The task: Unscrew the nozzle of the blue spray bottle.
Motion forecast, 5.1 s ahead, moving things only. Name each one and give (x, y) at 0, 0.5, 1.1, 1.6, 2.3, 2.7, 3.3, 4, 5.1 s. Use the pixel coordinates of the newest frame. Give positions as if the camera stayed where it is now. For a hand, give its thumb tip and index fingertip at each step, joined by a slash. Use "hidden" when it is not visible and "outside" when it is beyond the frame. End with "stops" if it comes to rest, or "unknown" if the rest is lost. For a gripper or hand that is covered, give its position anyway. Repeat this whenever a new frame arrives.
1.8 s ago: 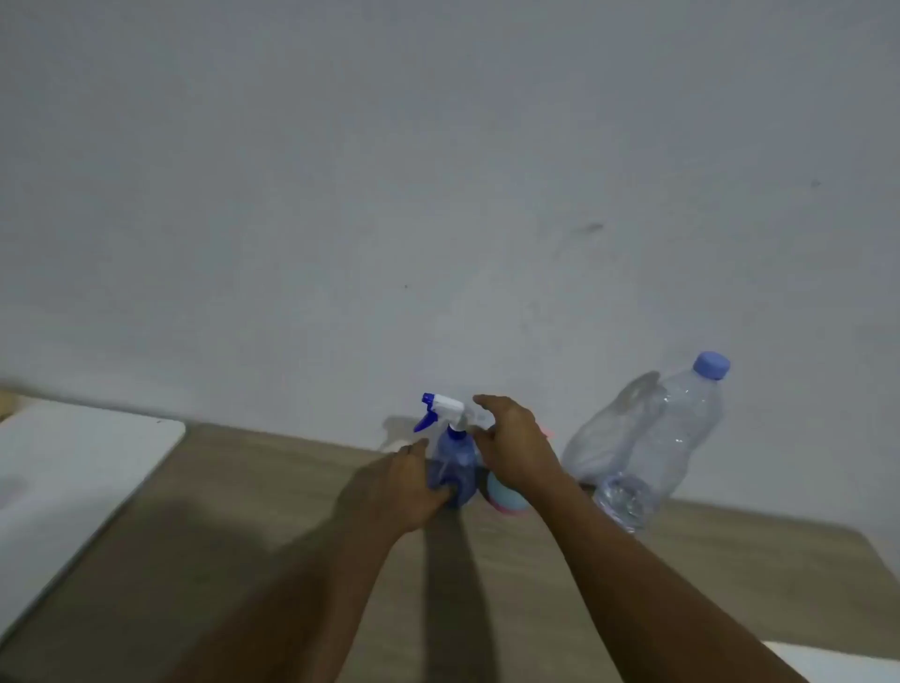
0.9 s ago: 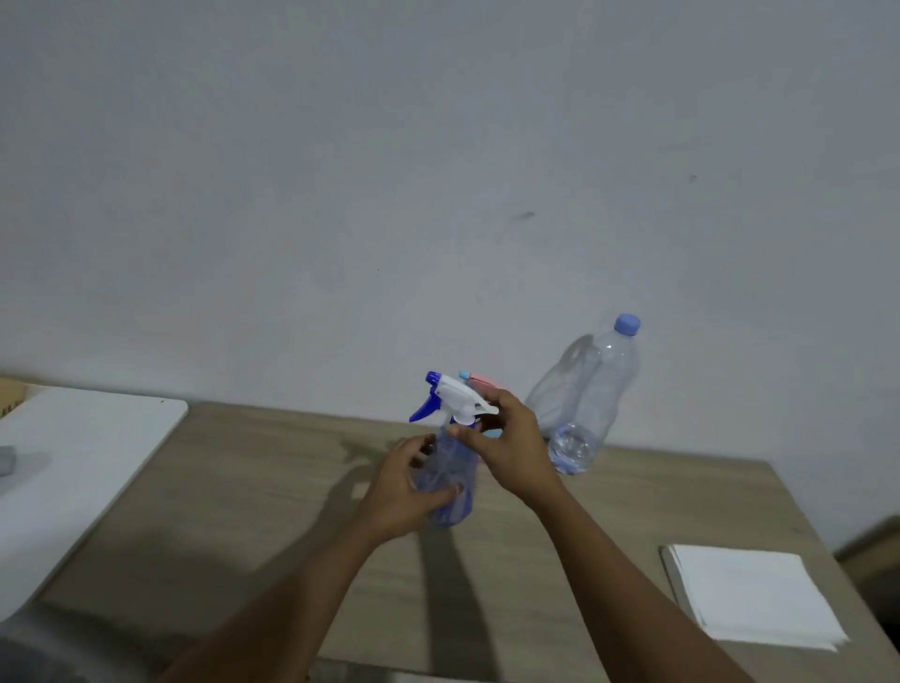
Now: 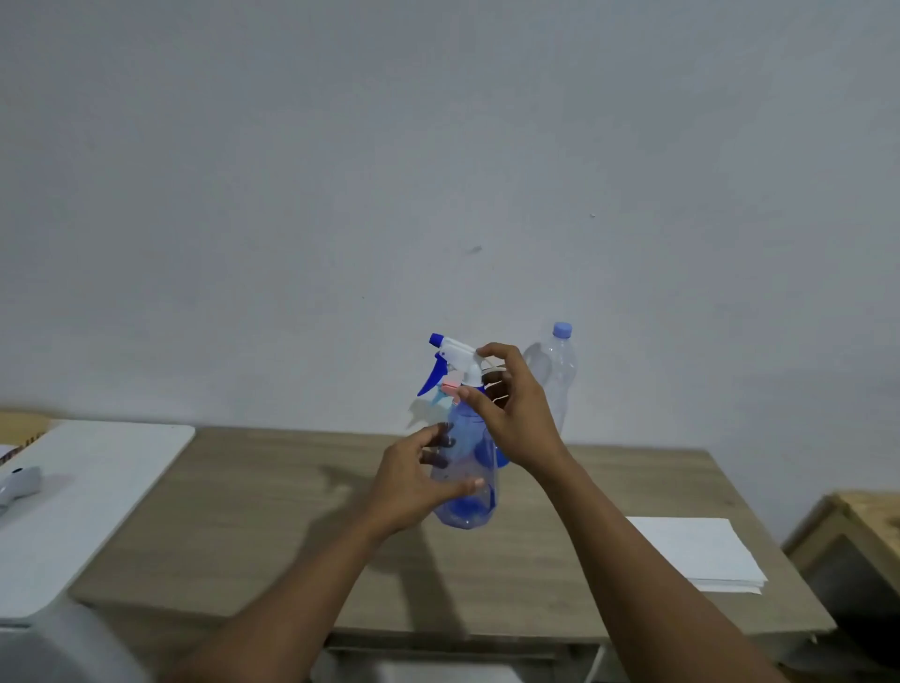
translucent blue spray bottle body: (467, 468) (470, 471) (468, 470) (475, 466) (475, 471) (476, 465) (469, 458) (469, 452) (437, 478)
white and blue spray nozzle: (460, 360) (463, 360) (476, 355) (470, 354) (471, 350) (473, 342) (466, 336) (465, 332) (549, 343)
left hand: (482, 481)/(451, 421) (482, 487)/(460, 426) (478, 487)/(465, 426) (483, 481)/(468, 425) (479, 485)/(470, 423) (482, 482)/(474, 425) (474, 472)/(464, 416) (476, 468)/(464, 412) (448, 503)/(432, 451)
right hand: (457, 385)/(477, 357) (460, 389)/(483, 364) (471, 390)/(471, 372) (475, 390)/(472, 363) (478, 390)/(472, 361) (470, 383)/(473, 349) (469, 379)/(466, 344) (468, 374)/(467, 338) (551, 365)/(565, 349)

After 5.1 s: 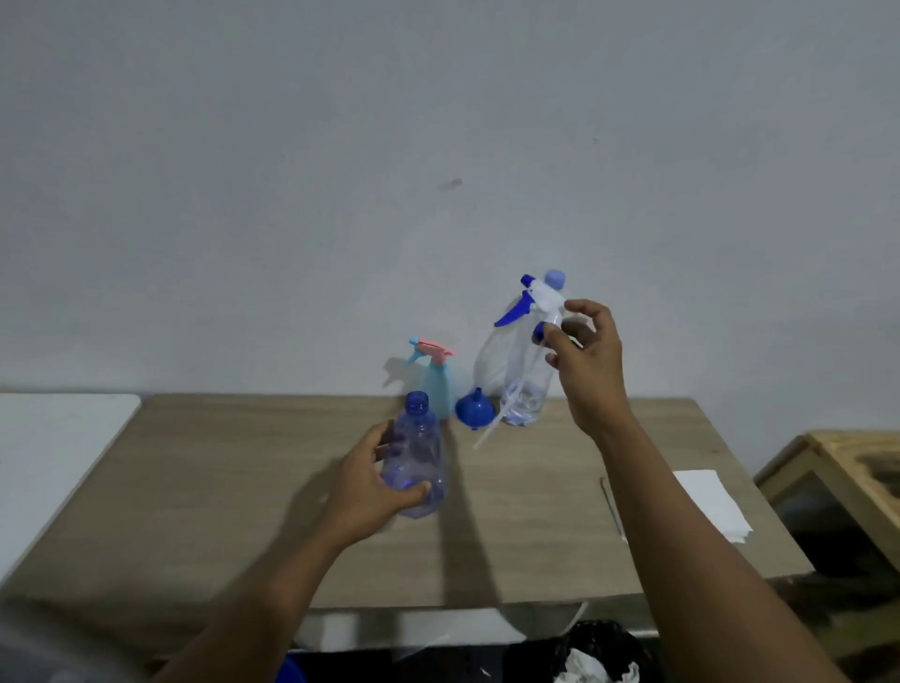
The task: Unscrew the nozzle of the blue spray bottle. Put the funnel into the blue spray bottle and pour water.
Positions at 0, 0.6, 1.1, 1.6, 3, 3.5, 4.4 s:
translucent blue spray bottle body: (415, 460) (407, 491) (407, 496) (410, 498) (415, 490) (413, 496) (406, 495)
white and blue spray nozzle: (543, 301) (475, 471) (469, 477) stops
blue funnel: (475, 408) (475, 408) (475, 408) (470, 407) (443, 445) (409, 435) (409, 443)
left hand: (428, 490)/(409, 429) (417, 515)/(398, 467) (421, 518)/(398, 467) (427, 517)/(401, 464) (425, 517)/(399, 469) (418, 519)/(404, 471) (489, 526)/(465, 498)
right hand: (546, 328)/(563, 310) (489, 492)/(490, 472) (480, 489)/(488, 470) (471, 419)/(475, 398) (432, 461)/(452, 424) (377, 457)/(394, 401) (538, 383)/(554, 360)

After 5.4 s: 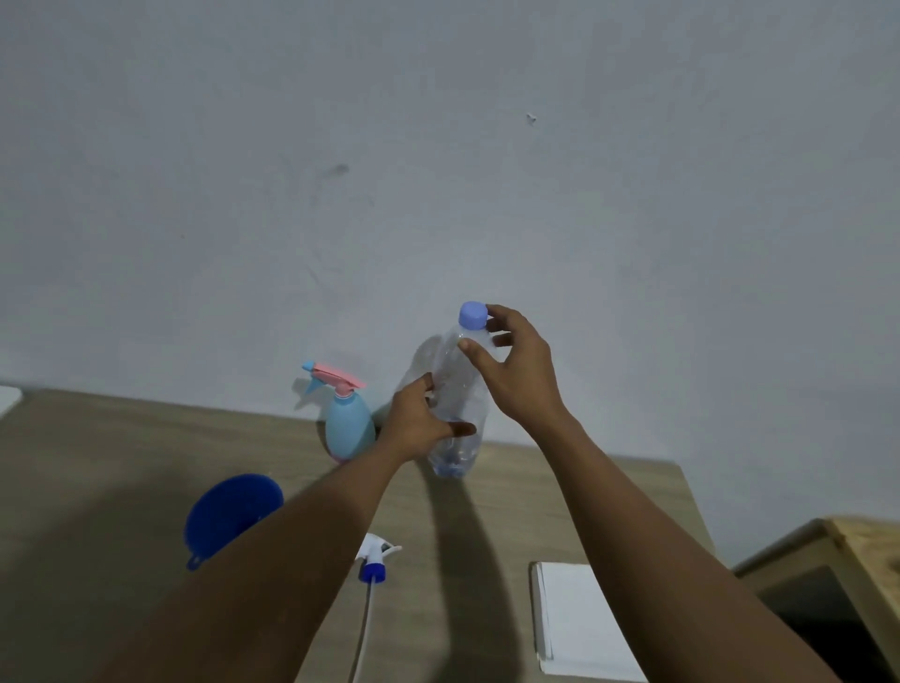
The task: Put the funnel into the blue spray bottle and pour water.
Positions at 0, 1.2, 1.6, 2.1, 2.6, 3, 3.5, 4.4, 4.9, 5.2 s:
large clear plastic water bottle: (460, 397) (480, 586) (470, 591) (470, 595) (471, 602) (468, 603) (470, 599) (472, 587) stops
light blue bottle cap: (474, 315) (520, 500) (492, 505) (489, 510) (493, 525) (492, 527) (494, 520) (550, 529) (503, 664) (504, 669)
left hand: (477, 423)/(452, 383) (495, 654)/(461, 551) (481, 659)/(454, 557) (481, 668)/(452, 560) (483, 679)/(453, 566) (481, 678)/(452, 563) (483, 674)/(450, 557) (476, 661)/(457, 566) stops
right hand: (465, 339)/(486, 310) (503, 519)/(527, 499) (492, 518)/(490, 502) (495, 519)/(483, 500) (496, 539)/(479, 511) (497, 543)/(486, 526) (480, 550)/(485, 527) (543, 545)/(555, 549) outside/(513, 675) (522, 603)/(545, 542)

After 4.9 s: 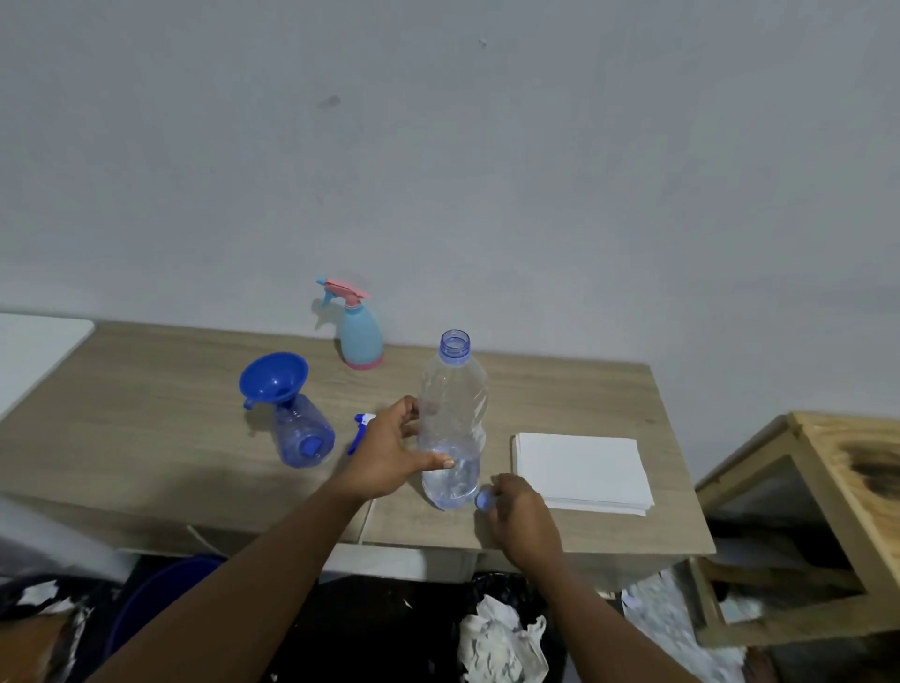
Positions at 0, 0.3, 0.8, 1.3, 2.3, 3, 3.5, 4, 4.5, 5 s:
large clear plastic water bottle: (453, 425) (453, 426) (454, 425) (370, 403) (368, 422) (399, 415) (357, 423) (398, 385) (418, 393) (403, 375)
left hand: (452, 463)/(438, 410) (454, 465)/(439, 408) (430, 484)/(405, 411) (292, 419)/(221, 373) (284, 401)/(259, 355) (284, 399)/(259, 352) (286, 401)/(261, 354) (288, 405)/(260, 359) (291, 408)/(262, 361) (284, 424)/(267, 368)
right hand: (493, 505)/(491, 499) (477, 408)/(497, 373) (439, 412)/(468, 365) (336, 378)/(367, 317) (315, 405)/(350, 346) (323, 403)/(352, 340) (315, 392)/(350, 337) (401, 361)/(456, 325) (420, 374)/(480, 340) (417, 327)/(469, 299)

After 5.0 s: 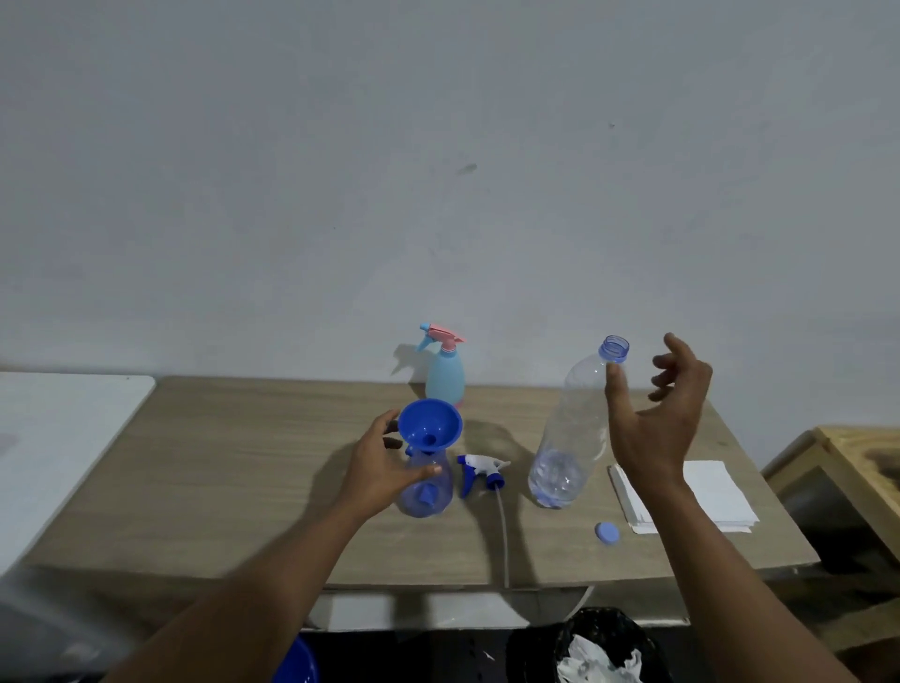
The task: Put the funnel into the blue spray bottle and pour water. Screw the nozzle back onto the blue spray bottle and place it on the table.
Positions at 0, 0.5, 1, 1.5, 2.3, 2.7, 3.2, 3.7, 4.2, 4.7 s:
translucent blue spray bottle body: (425, 483) (424, 481) (424, 481) (404, 478) (401, 479) (401, 479) (401, 479) (407, 451) (438, 385) (464, 366)
white and blue spray nozzle: (482, 468) (482, 468) (482, 468) (482, 468) (482, 468) (479, 465) (475, 434) (470, 327) (505, 97) (503, 129)
blue funnel: (429, 425) (429, 425) (433, 409) (478, 434) (449, 538) stops
left hand: (443, 469)/(406, 414) (426, 485)/(419, 450) (429, 483)/(420, 444) (410, 489)/(399, 449) (404, 488)/(393, 447) (405, 488)/(394, 447) (408, 503)/(395, 452) (423, 478)/(397, 426) (448, 417)/(430, 355) (480, 395)/(455, 326)
right hand: (614, 366)/(665, 340) (445, 449)/(453, 386) (425, 443)/(441, 374) (463, 446)/(490, 398) (429, 570)/(452, 502) (482, 473)/(495, 470) (480, 446)/(491, 423) (477, 344)/(492, 313) (511, 162)/(550, 114) (515, 187)/(552, 136)

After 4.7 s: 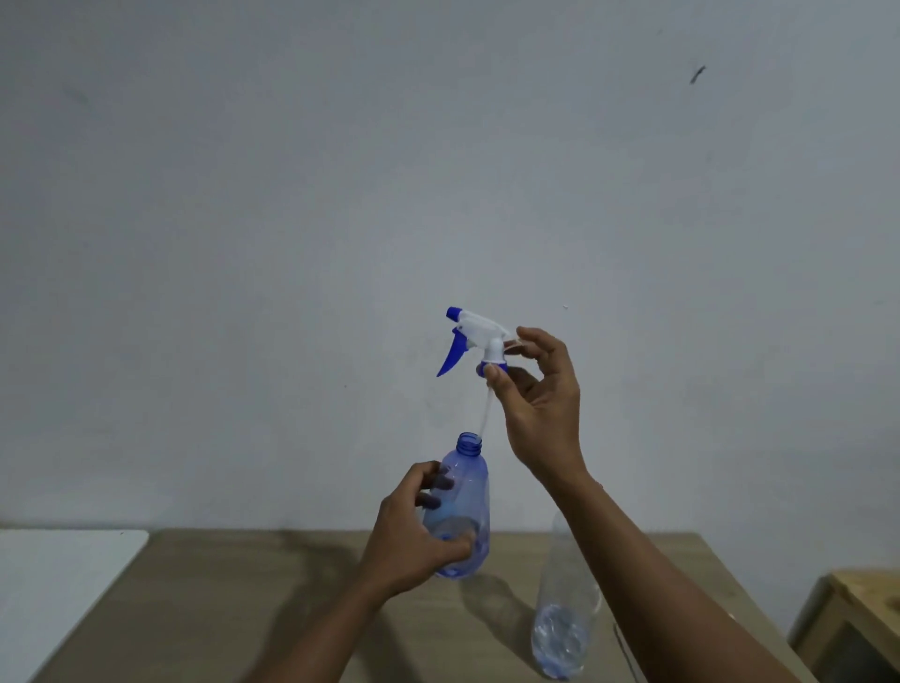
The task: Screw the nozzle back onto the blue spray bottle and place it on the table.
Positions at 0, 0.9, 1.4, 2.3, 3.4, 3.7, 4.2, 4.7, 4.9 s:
translucent blue spray bottle body: (458, 511) (458, 492) (471, 495) (471, 475) (471, 462) stops
white and blue spray nozzle: (480, 332) (462, 372) (462, 366) (476, 354) (471, 344) (467, 343) (465, 342) stops
left hand: (473, 540)/(450, 475) (485, 508)/(447, 445) (479, 513)/(456, 446) (487, 488)/(452, 430) (489, 471)/(450, 418) (490, 471)/(451, 418) (484, 472)/(445, 416) stops
right hand: (491, 371)/(513, 339) (472, 414)/(471, 381) (478, 408)/(471, 377) (483, 394)/(482, 372) (476, 384)/(477, 360) (478, 378)/(476, 357) (465, 386)/(470, 357) (471, 376)/(468, 354) (461, 383)/(467, 353)

